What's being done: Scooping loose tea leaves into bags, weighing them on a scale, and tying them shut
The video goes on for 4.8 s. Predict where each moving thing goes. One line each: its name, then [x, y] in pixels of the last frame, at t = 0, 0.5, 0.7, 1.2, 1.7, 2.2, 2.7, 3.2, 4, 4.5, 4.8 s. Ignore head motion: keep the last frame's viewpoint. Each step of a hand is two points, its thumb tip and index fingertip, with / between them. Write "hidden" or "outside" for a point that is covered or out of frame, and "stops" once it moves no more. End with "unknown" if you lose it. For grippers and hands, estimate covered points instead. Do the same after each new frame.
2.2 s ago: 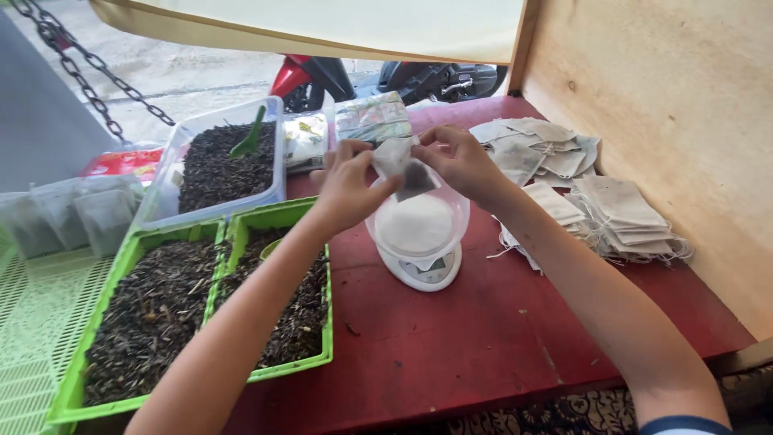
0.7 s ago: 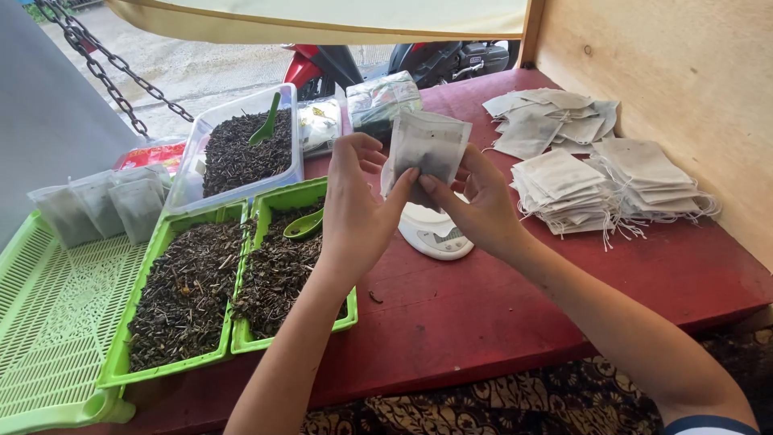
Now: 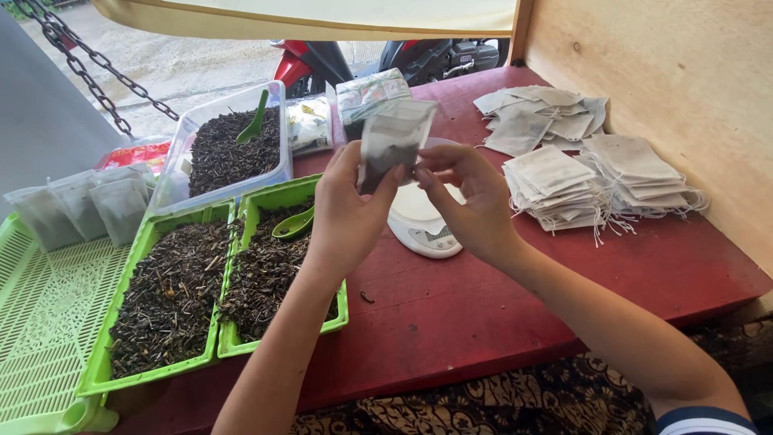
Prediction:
filled white tea bag: [394, 145] [398, 150] [401, 150] [420, 142] [430, 146] [432, 159] [438, 150] [434, 145] [425, 150] [429, 158] [428, 158]
left hand: [399, 168]/[383, 156] [406, 171]/[390, 165] [405, 165]/[391, 165] [418, 181]/[407, 184] [424, 182]/[408, 189] [434, 196]/[420, 201] [435, 206]/[414, 218] [433, 195]/[416, 205] [421, 178]/[410, 199] [423, 190]/[411, 209] [420, 190]/[412, 210]
right hand: [419, 173]/[422, 147] [410, 178]/[414, 162] [416, 176]/[421, 162] [436, 168]/[436, 160] [440, 177]/[461, 191] [451, 184]/[472, 205] [460, 185]/[466, 195] [461, 182]/[463, 201] [452, 187]/[450, 204] [458, 172]/[462, 197] [456, 171]/[461, 196]

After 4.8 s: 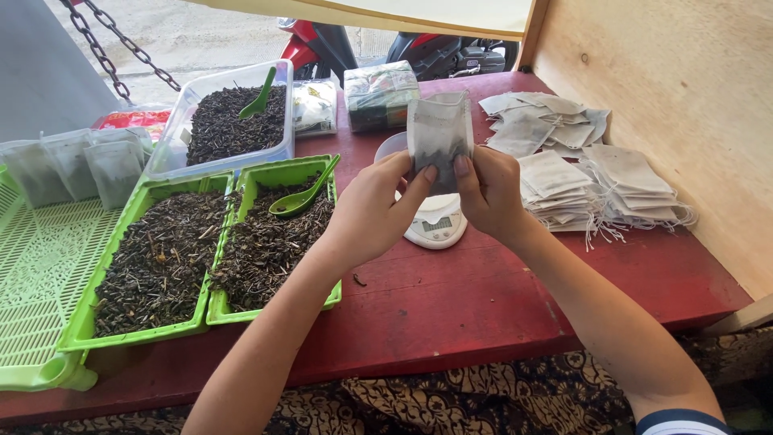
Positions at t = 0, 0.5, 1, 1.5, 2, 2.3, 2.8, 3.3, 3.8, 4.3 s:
filled white tea bag: [440, 141] [440, 142] [440, 141] [436, 142] [439, 141] [438, 140] [440, 138] [352, 73] [55, 136] [61, 176]
left hand: [430, 171]/[419, 191] [434, 170]/[421, 191] [434, 165]/[413, 184] [430, 161]/[412, 176] [431, 156]/[413, 174] [426, 154]/[410, 171] [425, 154]/[409, 169] [329, 95]/[310, 110] [53, 148]/[49, 147] [53, 191]/[53, 195]
right hand: [465, 157]/[467, 184] [464, 157]/[466, 183] [463, 157]/[466, 184] [460, 161]/[464, 186] [462, 161]/[466, 185] [459, 159]/[467, 187] [457, 159]/[467, 188] [361, 97]/[359, 91] [67, 113]/[67, 89] [69, 155]/[69, 157]

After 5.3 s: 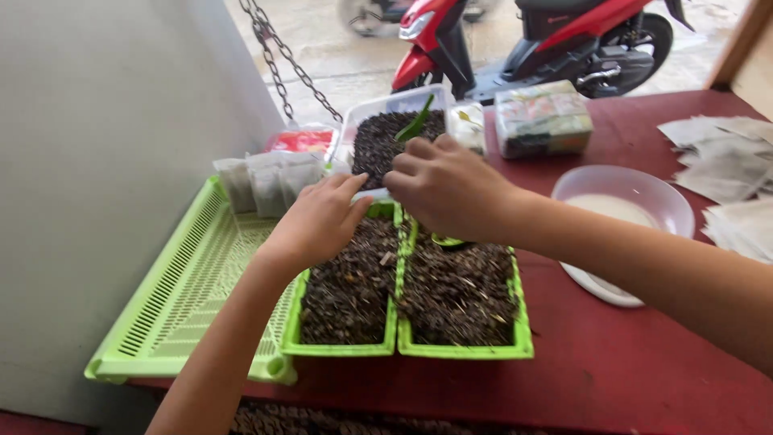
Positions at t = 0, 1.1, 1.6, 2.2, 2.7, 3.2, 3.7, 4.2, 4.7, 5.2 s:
empty white drawstring tea bag: [745, 227] [745, 227] [764, 225] outside outside [757, 209] [562, 212] [558, 247] [570, 240] [571, 253]
left hand: [368, 200]/[368, 176] outside [770, 302]/[751, 246] outside/[759, 223] outside outside [557, 198]/[562, 192] [574, 239]/[552, 244] [579, 233]/[586, 217] [575, 230]/[600, 211]
right hand: [402, 198]/[401, 193] [763, 244]/outside [761, 248]/[769, 242] outside outside outside [583, 247]/[633, 176] [577, 224]/[573, 214] [599, 211]/[599, 196] [602, 211]/[601, 198]

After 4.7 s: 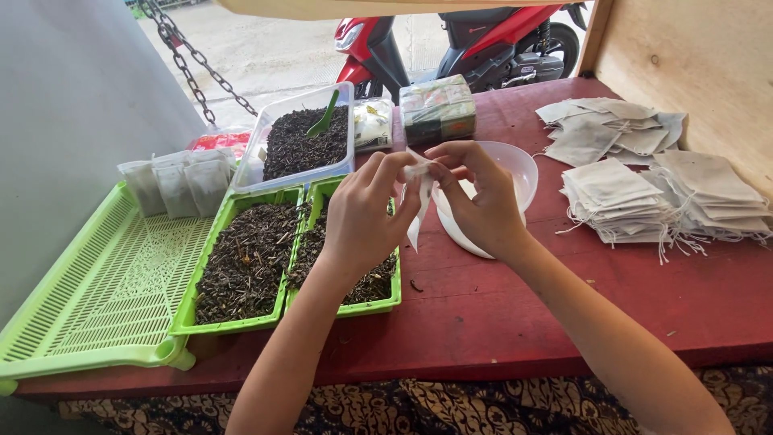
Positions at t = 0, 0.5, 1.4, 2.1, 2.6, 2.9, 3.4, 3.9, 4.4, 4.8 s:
empty white drawstring tea bag: [417, 193] [422, 206] [415, 181] [415, 186] [411, 183] [411, 179] [412, 174] [413, 176] [381, 163] [302, 177]
left hand: [416, 183]/[415, 167] [415, 182]/[426, 161] [389, 176]/[393, 174] [402, 199]/[399, 190] [400, 180]/[406, 168] [395, 169]/[397, 152] [389, 166]/[387, 145] [389, 162]/[381, 145] [353, 148]/[348, 131] [284, 142]/[290, 133]
right hand: [433, 164]/[431, 150] [437, 164]/[435, 153] [444, 181]/[427, 180] [425, 194]/[436, 183] [434, 178]/[430, 175] [434, 176]/[428, 155] [429, 176]/[428, 178] [434, 173]/[433, 172] [423, 191]/[424, 190] [370, 192]/[383, 178]

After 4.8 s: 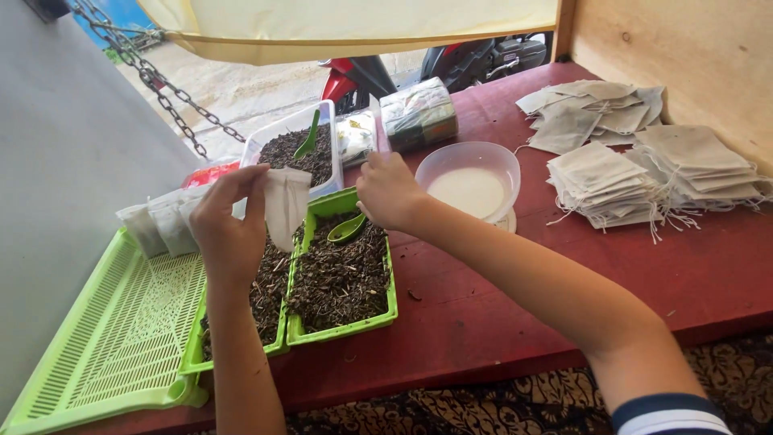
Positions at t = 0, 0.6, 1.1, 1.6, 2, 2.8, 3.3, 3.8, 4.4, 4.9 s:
empty white drawstring tea bag: [285, 205] [285, 216] [289, 216] [290, 217] stops
green plastic spoon: [351, 226] [329, 237] [357, 215] [360, 202] [357, 214] [346, 224] [362, 243] [354, 239] [339, 243] [330, 261]
left hand: [263, 176]/[267, 167] [270, 189]/[276, 178] [270, 192]/[276, 184] [271, 193]/[276, 185] [270, 193]/[276, 184] [268, 192]/[274, 185] [270, 191]/[276, 184] stops
right hand: [359, 206]/[370, 190] [339, 239]/[339, 234] [372, 218]/[369, 214] [376, 217]/[367, 212] [368, 232]/[368, 229] [365, 230]/[355, 228] [368, 235]/[372, 232] [366, 239]/[365, 238] [357, 247]/[351, 244] [344, 264]/[344, 263]

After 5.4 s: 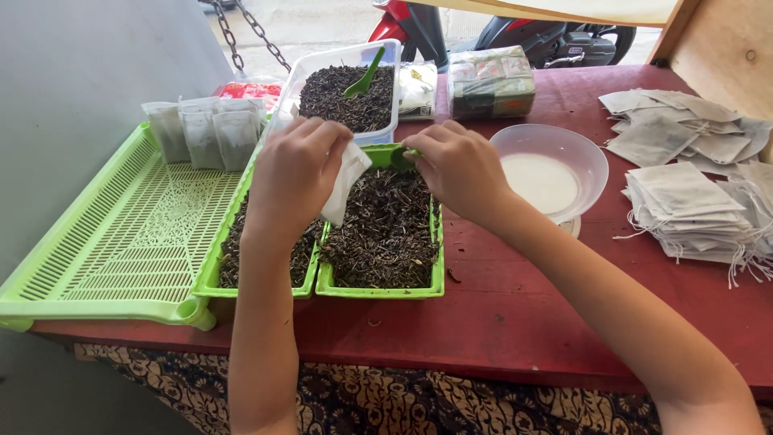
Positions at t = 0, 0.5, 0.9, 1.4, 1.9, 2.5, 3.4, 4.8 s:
green plastic spoon: [406, 156] [408, 178] [409, 185] [408, 186] [413, 174] [410, 168] [406, 165] [419, 161]
left hand: [346, 143]/[348, 138] [355, 161]/[356, 156] [356, 162]/[361, 164] [345, 158]/[361, 156] [344, 155]/[361, 156] [346, 155]/[361, 154] [365, 166]/[378, 154] [360, 155]/[367, 147]
right hand: [412, 156]/[408, 147] [411, 176]/[408, 176] [410, 171]/[409, 174] [409, 169]/[406, 179] [425, 152]/[417, 165] [433, 136]/[428, 150] [428, 134]/[425, 151] [438, 134]/[435, 145]

